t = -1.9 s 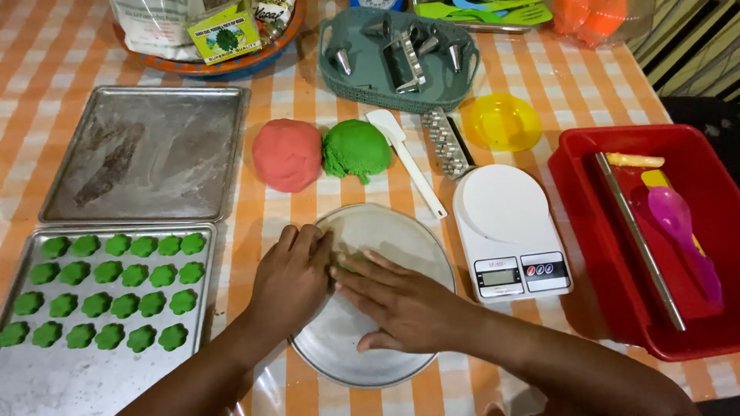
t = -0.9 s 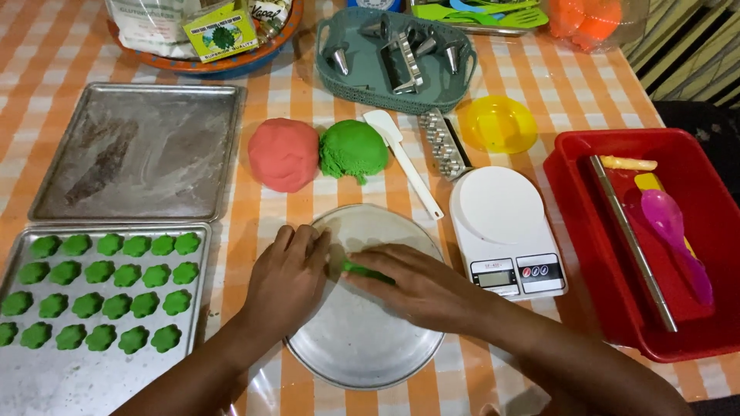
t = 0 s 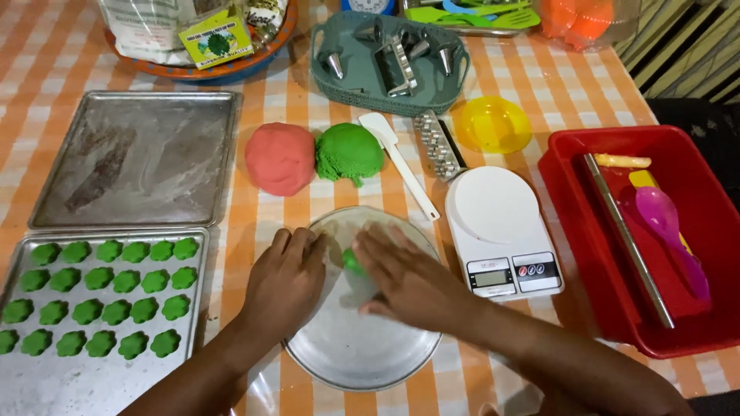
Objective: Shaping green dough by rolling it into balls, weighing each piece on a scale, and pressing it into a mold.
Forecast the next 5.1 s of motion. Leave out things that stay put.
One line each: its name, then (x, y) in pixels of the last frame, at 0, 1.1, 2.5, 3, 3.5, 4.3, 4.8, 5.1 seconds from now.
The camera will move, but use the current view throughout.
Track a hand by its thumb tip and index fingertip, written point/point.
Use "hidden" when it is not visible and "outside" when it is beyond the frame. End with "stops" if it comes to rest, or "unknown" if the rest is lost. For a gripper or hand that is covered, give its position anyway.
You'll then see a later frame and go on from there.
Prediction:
small piece of green dough: (364, 266) (370, 250) (361, 274) (368, 273) (378, 276) (374, 268) stops
right hand: (360, 316)/(352, 250) (364, 293)/(359, 239) (354, 290)/(333, 269) (366, 283)/(351, 257) (377, 293)/(365, 257) (369, 279)/(359, 240) (367, 284)/(353, 265) (364, 287)/(351, 256)

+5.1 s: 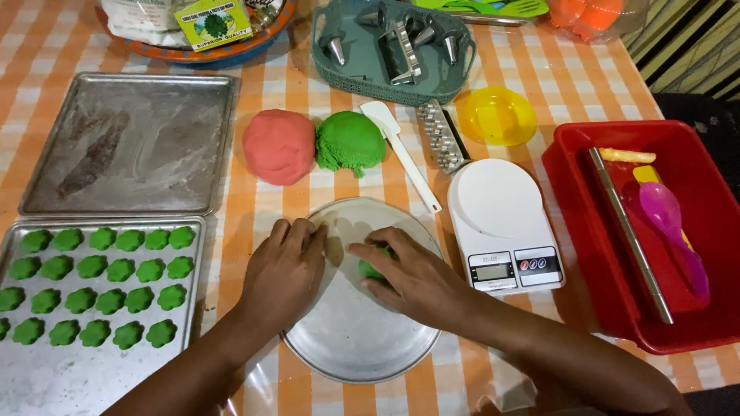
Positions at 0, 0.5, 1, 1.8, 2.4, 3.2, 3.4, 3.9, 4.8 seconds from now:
small piece of green dough: (375, 265) (370, 266) (386, 264) (380, 262) (384, 260) (373, 248) (370, 251) (365, 257) (368, 248)
right hand: (365, 279)/(352, 247) (365, 278)/(345, 247) (384, 279)/(379, 223) (369, 267)/(358, 242) (371, 266)/(364, 239) (363, 265)/(358, 215) (357, 313)/(351, 267) (359, 302)/(359, 248) (362, 283)/(362, 225)

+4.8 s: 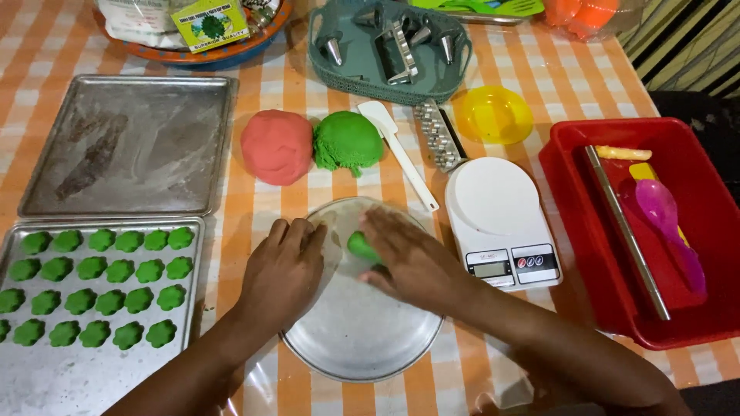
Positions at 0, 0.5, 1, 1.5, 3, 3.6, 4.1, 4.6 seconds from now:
right hand: (360, 281)/(360, 224) (365, 260)/(369, 214) (361, 273)/(363, 217) (361, 273)/(361, 227) (351, 349)/(336, 273) (365, 271)/(352, 228) (363, 261)/(363, 221) (363, 264)/(355, 232)

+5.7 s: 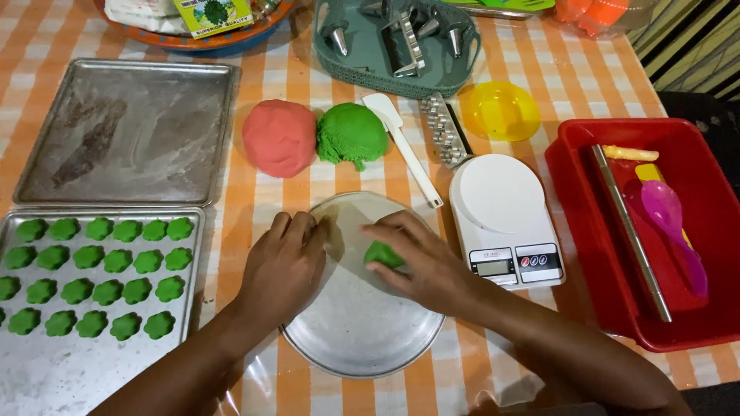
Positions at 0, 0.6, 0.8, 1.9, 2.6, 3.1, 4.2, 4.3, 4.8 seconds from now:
small piece of green dough: (383, 255) (374, 261) (380, 254) (381, 262) (377, 252) (369, 259) (367, 259) (362, 257) hidden
right hand: (372, 266)/(358, 229) (363, 270)/(353, 241) (368, 264)/(360, 230) (371, 277)/(361, 233) (365, 270)/(363, 231) (364, 284)/(359, 238) (354, 298)/(350, 247) (344, 334)/(337, 279) (359, 291)/(348, 256)

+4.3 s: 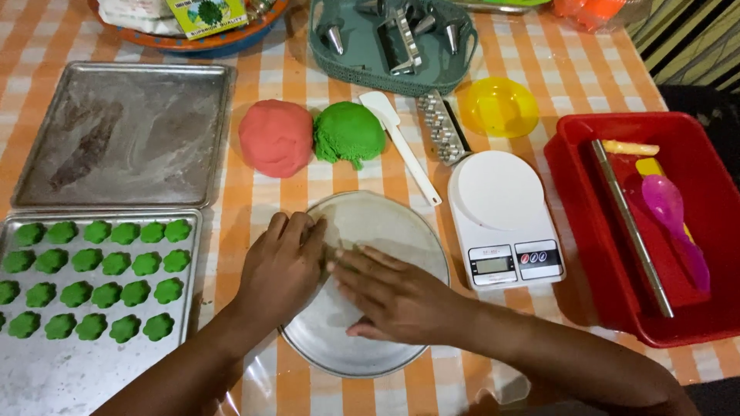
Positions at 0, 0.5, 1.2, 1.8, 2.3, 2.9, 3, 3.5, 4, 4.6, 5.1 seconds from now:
small piece of green dough: (360, 259) hidden hidden (363, 251) (355, 266) (365, 248) (367, 244) (366, 248) (370, 261) (374, 259) (368, 263)
right hand: (343, 336)/(335, 281) (358, 293)/(346, 258) (359, 297)/(357, 246) (360, 299)/(355, 236) (347, 336)/(338, 270) (362, 271)/(364, 225) (362, 267)/(361, 216) (359, 270)/(355, 225) (364, 274)/(351, 239) (365, 271)/(354, 243) (361, 276)/(352, 244)

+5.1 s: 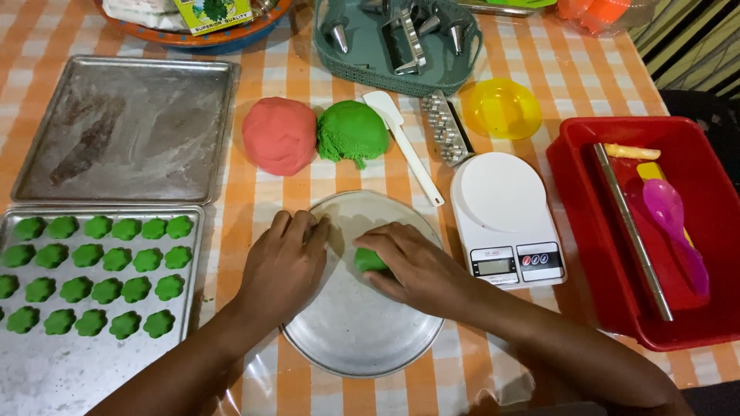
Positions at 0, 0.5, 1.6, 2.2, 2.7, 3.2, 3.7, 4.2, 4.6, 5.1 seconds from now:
small piece of green dough: (371, 260) (376, 262) (364, 258) (371, 246) (376, 237) (387, 251) stops
right hand: (364, 272)/(355, 240) (366, 276)/(363, 243) (359, 315)/(357, 236) (357, 300)/(352, 239) (369, 272)/(367, 212) (374, 264)/(376, 228) (366, 258)/(359, 228) (368, 261)/(352, 230) (374, 263)/(364, 216) (374, 266)/(370, 231)

